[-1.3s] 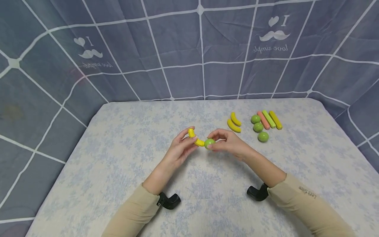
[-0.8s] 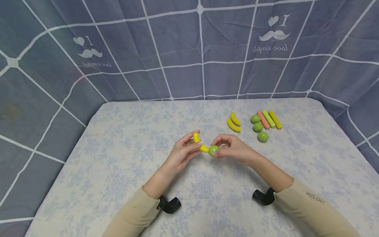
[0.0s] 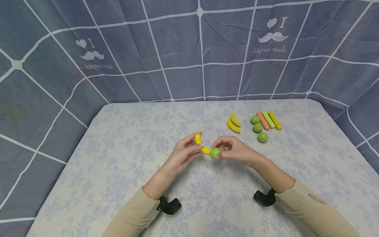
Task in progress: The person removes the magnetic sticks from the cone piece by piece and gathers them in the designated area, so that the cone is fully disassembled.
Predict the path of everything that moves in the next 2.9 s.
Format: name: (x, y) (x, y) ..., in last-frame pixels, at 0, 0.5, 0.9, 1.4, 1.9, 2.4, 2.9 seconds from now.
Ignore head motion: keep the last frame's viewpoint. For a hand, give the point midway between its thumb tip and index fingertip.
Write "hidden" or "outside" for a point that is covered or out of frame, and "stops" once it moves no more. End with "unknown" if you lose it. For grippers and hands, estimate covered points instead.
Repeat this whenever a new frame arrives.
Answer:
curved yellow magnetic stick: (201, 146) (183, 137) (185, 137) (199, 135) (218, 135) (226, 132) (228, 131)
green magnetic ball: (216, 153) (228, 155) (238, 152) (260, 148) (268, 148) stops
left hand: (200, 139) (180, 130) (182, 131) (198, 129) (217, 127) (225, 125) (226, 124)
right hand: (212, 154) (225, 155) (236, 152) (256, 146) (264, 147) stops

